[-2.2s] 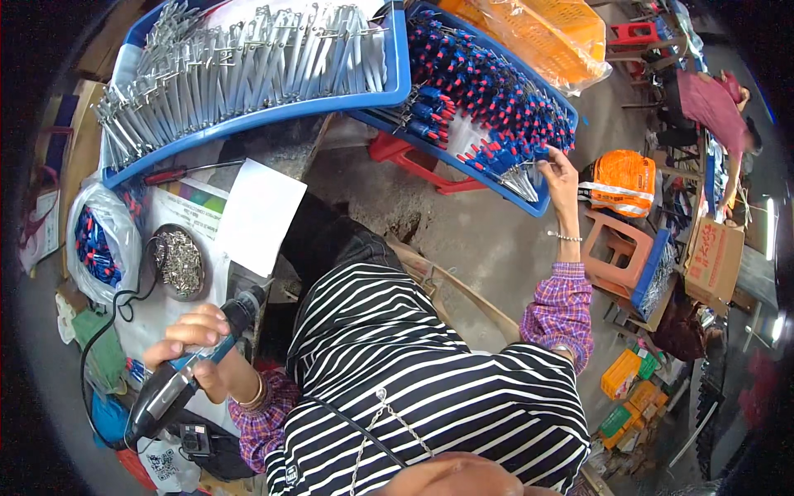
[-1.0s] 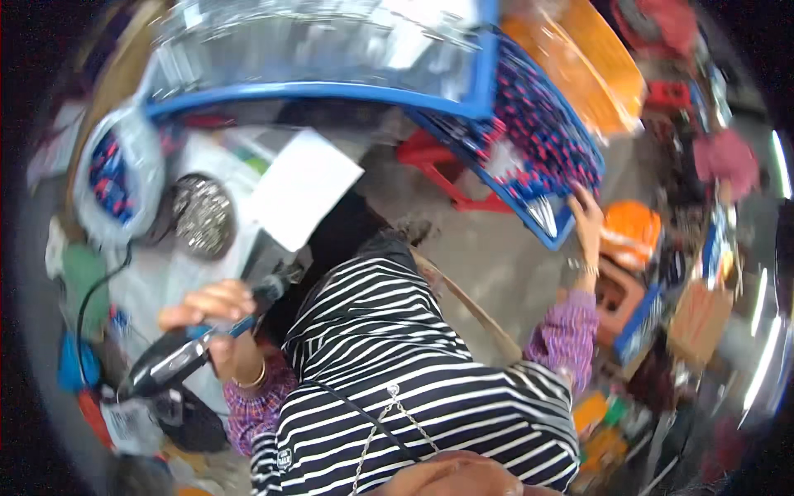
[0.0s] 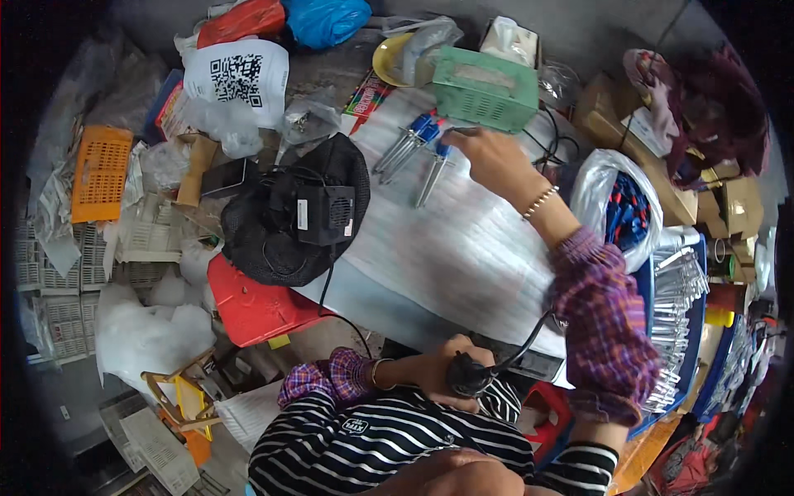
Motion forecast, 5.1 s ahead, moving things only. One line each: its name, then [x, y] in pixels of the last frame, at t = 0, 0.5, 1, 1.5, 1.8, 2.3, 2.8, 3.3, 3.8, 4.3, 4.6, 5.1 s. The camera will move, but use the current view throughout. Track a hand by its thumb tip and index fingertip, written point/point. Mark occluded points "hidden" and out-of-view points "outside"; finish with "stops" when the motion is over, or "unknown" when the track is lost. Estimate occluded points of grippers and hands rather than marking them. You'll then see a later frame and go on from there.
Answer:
black and blue corded electric screwdriver: [466, 374] [462, 363] [482, 375] [585, 399] [602, 413] [608, 420] [605, 422] [602, 432] [608, 427] stops
metal drawing compass with blue and red top: [437, 166] [448, 183] [642, 368] [547, 400] [538, 388] [538, 381] [534, 382] [533, 381] [537, 381] stops
left hand: [477, 407]/[480, 387] [469, 409]/[472, 376] [496, 420]/[508, 391] [571, 430]/[589, 396] [587, 438]/[607, 404] [591, 443]/[613, 410] [585, 453]/[610, 420] [588, 448]/[603, 431] [590, 442]/[612, 423] [588, 448]/[614, 421] [593, 444]/[615, 426] [588, 441]/[613, 425]
right hand: [478, 157]/[455, 146] [479, 185]/[473, 174] [652, 388]/[670, 370] [557, 394]/[550, 385] [545, 382]/[535, 380] [544, 379]/[531, 383] [541, 381]/[531, 383] [539, 381]/[530, 382] [544, 380]/[531, 384] [544, 379]/[532, 382] stops

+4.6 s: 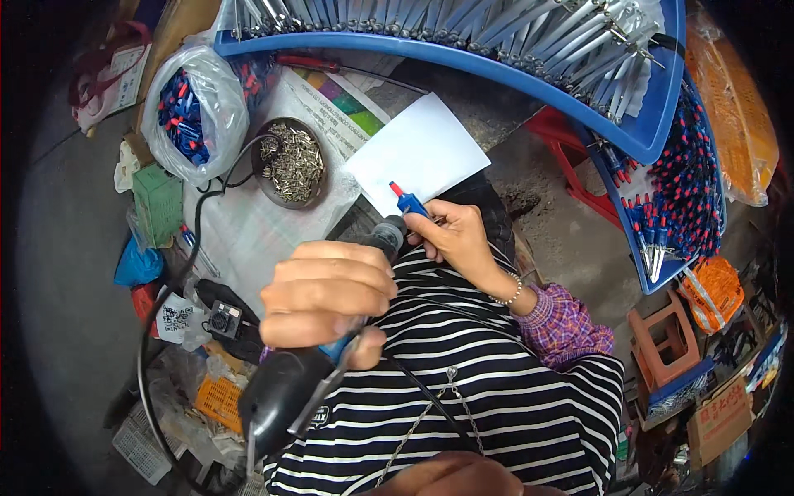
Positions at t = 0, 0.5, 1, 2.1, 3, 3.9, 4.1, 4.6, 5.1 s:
black and blue corded electric screwdriver: [320, 341] [354, 318] [330, 321] [284, 313] [290, 317] [298, 319] [292, 305] [289, 303] [273, 342]
metal drawing compass with blue and red top: [423, 217] [414, 215] [418, 212] [692, 258] hidden hidden hidden hidden hidden
metal drawing compass with blue and red top: [197, 247] [197, 247] [197, 247] [197, 247] [197, 247] [197, 247] [197, 247] [194, 253] [158, 219]
left hand: [392, 345]/[339, 322] [410, 326]/[359, 308] [387, 335]/[330, 304] [297, 324]/[272, 290] [352, 326]/[313, 295] [317, 337]/[298, 324] [310, 326]/[295, 312] [311, 330]/[299, 314] [291, 361]/[273, 337]
right hand: [408, 220]/[408, 231] [400, 219]/[403, 229] [401, 213]/[402, 223] [694, 259]/[698, 248] [707, 264]/[717, 257] [203, 211]/[196, 219] [204, 206]/[194, 217] [196, 223]/[188, 221] [187, 113]/[182, 55]

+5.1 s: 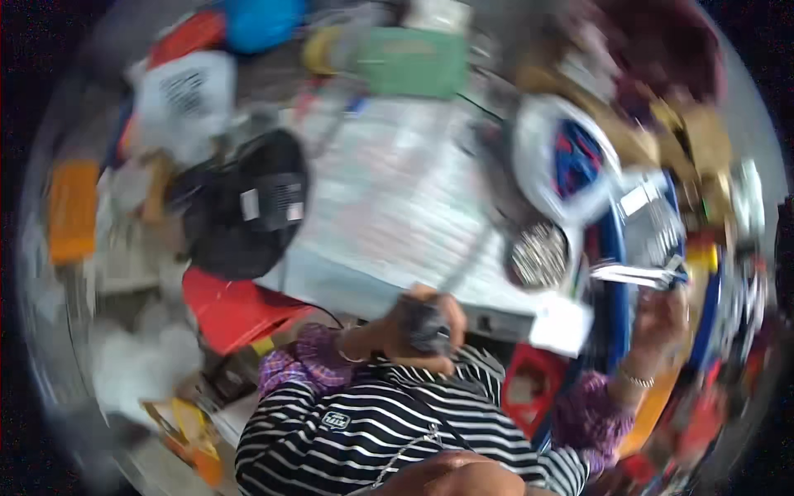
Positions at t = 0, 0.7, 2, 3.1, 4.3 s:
black and blue corded electric screwdriver: [424, 327] [572, 364] [589, 373] [588, 382] [593, 378]
metal drawing compass with blue and red top: [645, 275] [519, 355] hidden [497, 346] [499, 345]
left hand: [442, 365]/[455, 331] [564, 397]/[583, 356] [576, 406]/[595, 370] [574, 406]/[595, 386] [577, 405]/[600, 376]
right hand: [662, 288]/[666, 260] [524, 347]/[513, 343] unknown

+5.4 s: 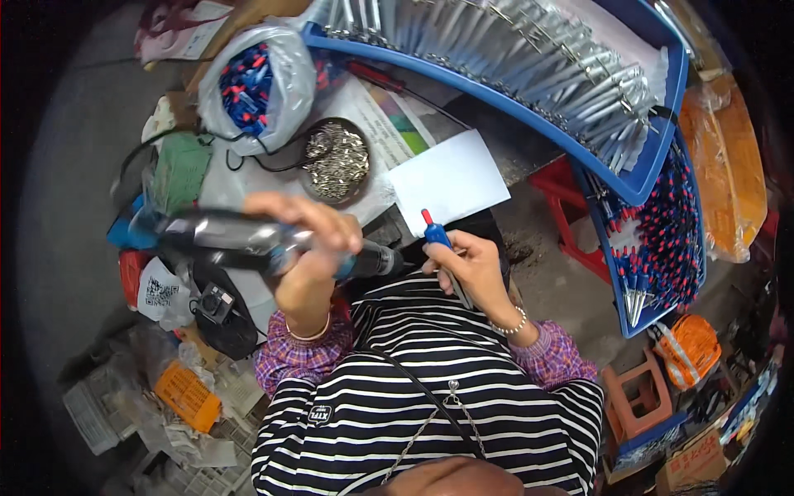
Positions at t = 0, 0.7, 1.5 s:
black and blue corded electric screwdriver: [275, 244] [350, 226] [331, 233]
metal drawing compass with blue and red top: [445, 255] [426, 286] [481, 265]
left hand: [344, 260]/[302, 211] [400, 256]/[385, 225] [366, 253]/[352, 216]
right hand: [429, 249]/[426, 253] [412, 276]/[403, 286] [460, 279]/[456, 257]

